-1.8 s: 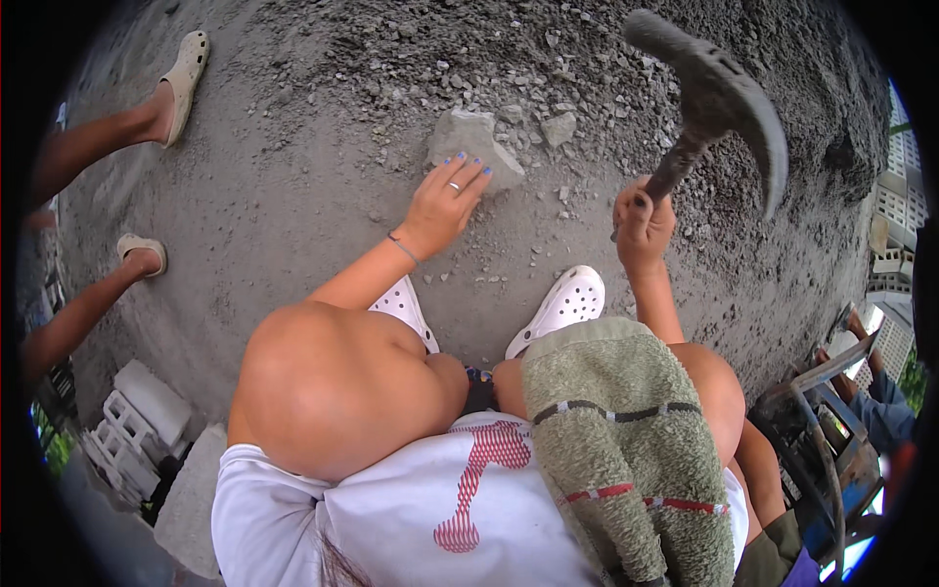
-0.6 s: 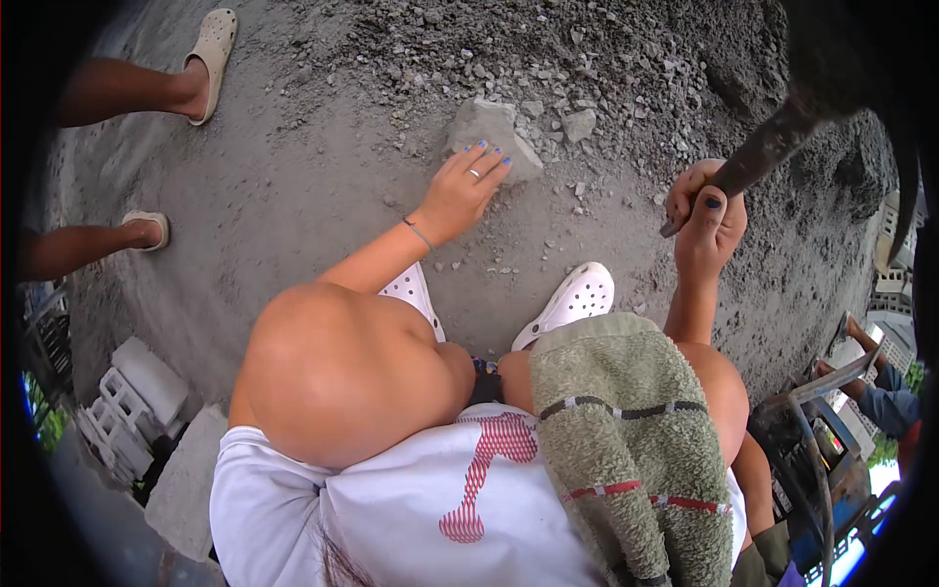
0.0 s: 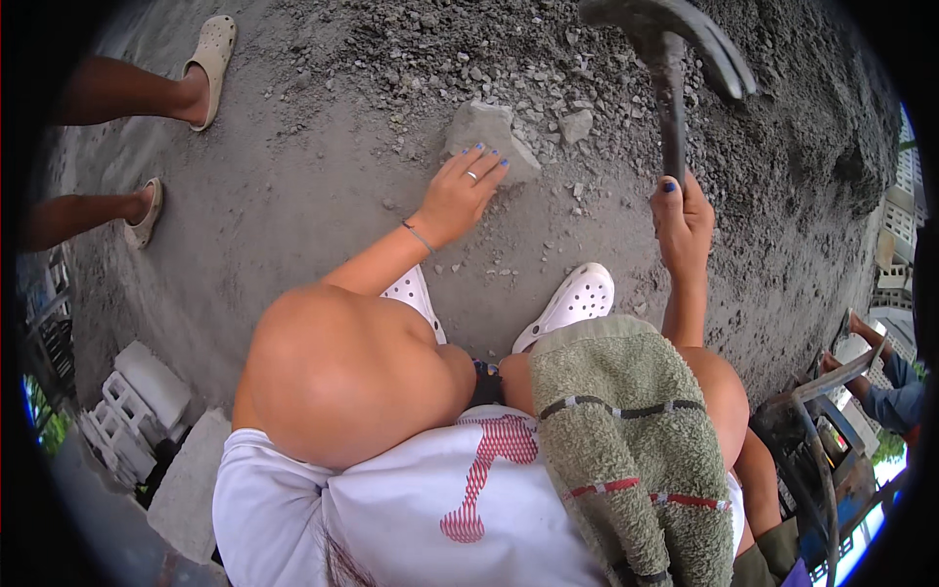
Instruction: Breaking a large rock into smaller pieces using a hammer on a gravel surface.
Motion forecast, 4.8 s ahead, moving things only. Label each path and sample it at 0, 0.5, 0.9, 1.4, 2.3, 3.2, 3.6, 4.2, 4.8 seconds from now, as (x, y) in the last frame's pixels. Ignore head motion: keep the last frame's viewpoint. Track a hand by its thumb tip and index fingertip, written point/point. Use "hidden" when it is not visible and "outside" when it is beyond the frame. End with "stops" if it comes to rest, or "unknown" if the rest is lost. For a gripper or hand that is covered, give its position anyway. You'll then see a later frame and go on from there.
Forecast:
claw hammer: (669, 81) (573, 166) (785, 190) (596, 120) (697, 94) (596, 169) (662, 118) (623, 122) (614, 129)
right hand: (665, 176)/(659, 192) (595, 224)/(606, 232) (714, 215)/(684, 207) (620, 192)/(630, 207) (671, 184)/(654, 191) (608, 217)/(617, 226) (655, 200)/(648, 219) (630, 195)/(631, 211) (627, 192)/(628, 214)

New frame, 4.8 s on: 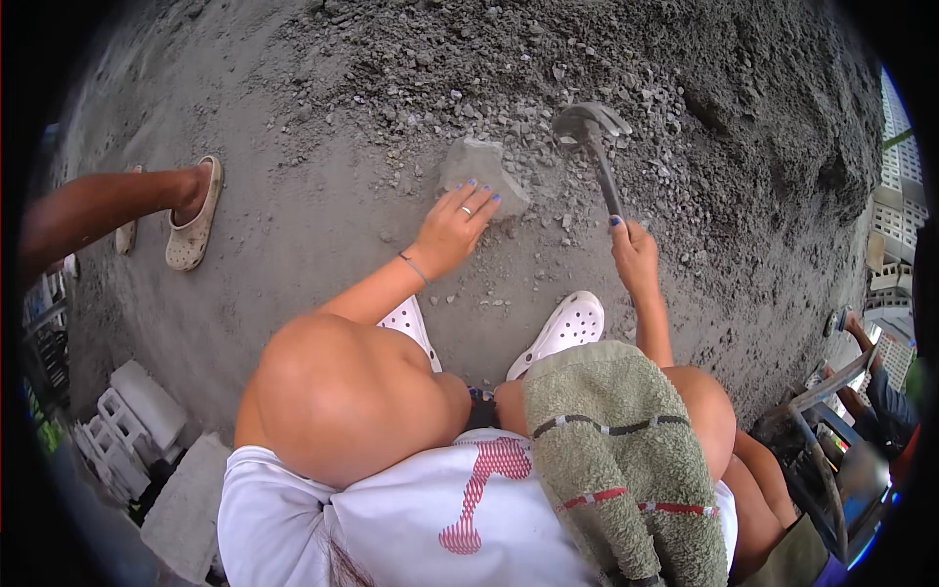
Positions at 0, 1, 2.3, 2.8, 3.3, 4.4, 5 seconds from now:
claw hammer: (599, 157) (572, 155) (573, 166) (621, 141) (634, 157) (588, 200) (603, 175)
right hand: (613, 218)/(615, 239) (580, 206)/(590, 214) (592, 214)/(596, 224) (603, 213)/(603, 224) (625, 234)/(625, 245) (602, 259)/(608, 274) (612, 229)/(615, 250)

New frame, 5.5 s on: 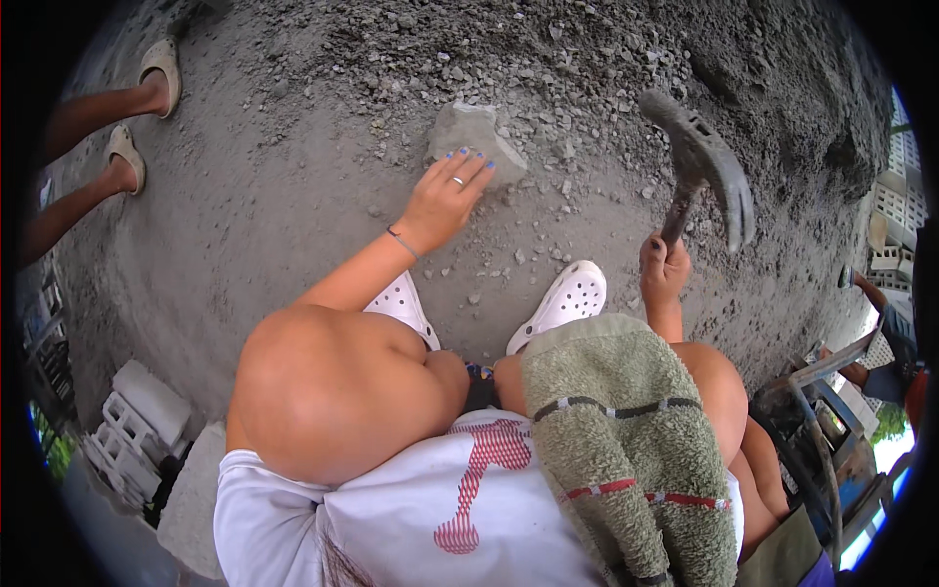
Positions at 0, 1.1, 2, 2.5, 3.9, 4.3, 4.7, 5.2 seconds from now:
claw hammer: (687, 191) (641, 144) (621, 180) (684, 179) (570, 168) (637, 151) (580, 140) (579, 143)
right hand: (651, 237)/(647, 244) (635, 215)/(631, 237) (614, 224)/(616, 236) (666, 236)/(649, 258) (582, 213)/(589, 235) (623, 213)/(613, 236) (601, 192)/(598, 223) (591, 189)/(593, 220)

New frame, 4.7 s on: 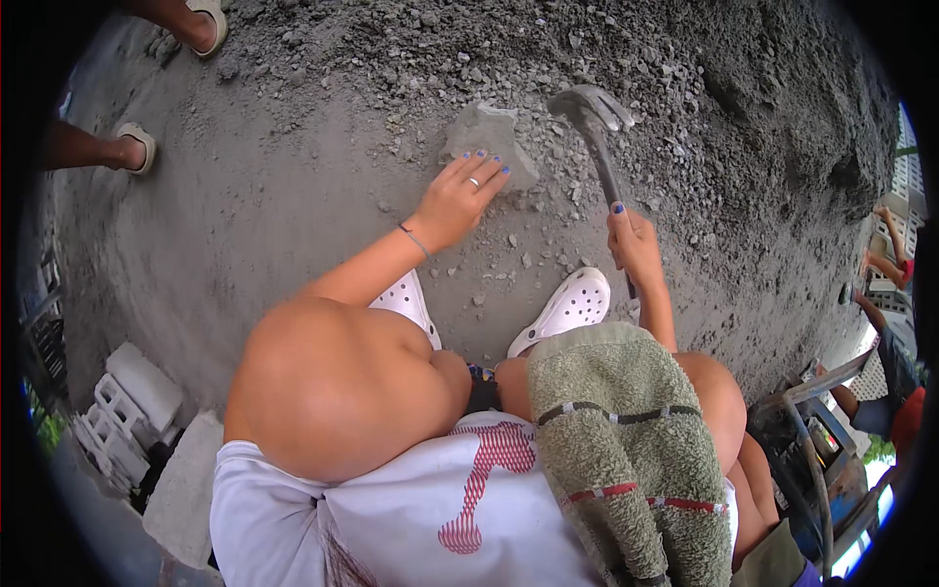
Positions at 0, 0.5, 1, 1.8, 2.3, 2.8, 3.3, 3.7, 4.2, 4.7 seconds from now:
claw hammer: (599, 150) (597, 152) (578, 159) (604, 157) (551, 275) (503, 304) (603, 212) (607, 263) (554, 248) (603, 215)
left hand: (482, 190)/(504, 169) (489, 190)/(510, 173) (486, 191)/(510, 171) (491, 184)/(508, 167) (490, 189)/(508, 172) (491, 189)/(511, 170) (487, 187)/(504, 169) (492, 188)/(512, 168) (466, 188)/(493, 170) (462, 190)/(484, 171)
right hand: (616, 203)/(610, 233) (605, 199)/(604, 229) (592, 201)/(592, 226) (620, 212)/(620, 241) (589, 302)/(599, 305) (549, 310)/(545, 294) (654, 241)/(659, 223) (638, 289)/(650, 282) (597, 256)/(609, 244) (651, 226)/(665, 215)

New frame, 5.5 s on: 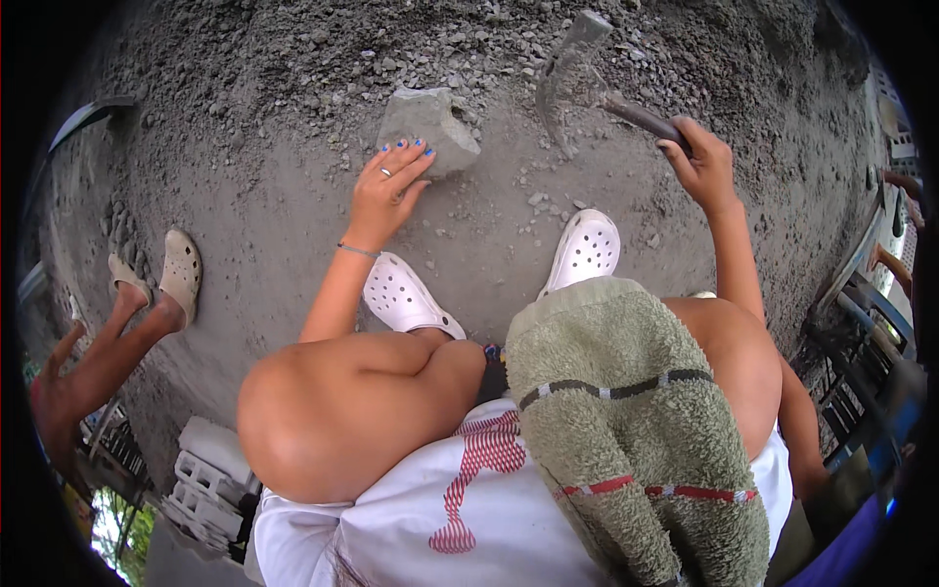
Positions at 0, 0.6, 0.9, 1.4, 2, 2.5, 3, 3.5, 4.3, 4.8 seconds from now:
claw hammer: (616, 106) (600, 110) (584, 109) (591, 115) (600, 142) (671, 162) (668, 108) (605, 97) (563, 212) (576, 156)
right hand: (655, 141)/(666, 130) (619, 161)/(628, 168) (619, 162)/(629, 171) (620, 169)/(629, 187) (638, 186)/(652, 199) (697, 197)/(709, 206) (694, 163)/(713, 168) (636, 158)/(644, 179) (617, 217)/(630, 201) (622, 146)/(626, 126)

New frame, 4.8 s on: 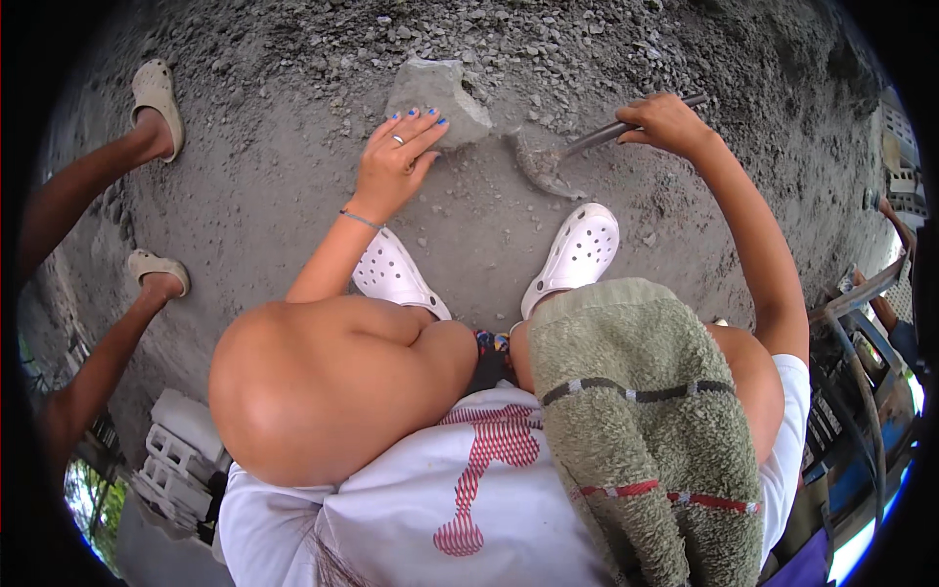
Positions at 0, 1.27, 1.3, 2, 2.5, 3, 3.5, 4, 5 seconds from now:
claw hammer: (580, 145) (621, 126) (602, 135) (585, 140) (606, 146) (641, 21) (616, 23) (587, 66) (565, 81)
right hand: (627, 140)/(633, 121) (631, 176)/(639, 184) (622, 182)/(634, 187) (613, 179)/(624, 191) (628, 185)/(636, 194) (634, 94)/(633, 109) (628, 106)/(630, 129) (615, 123)/(625, 152) (586, 136)/(600, 146)

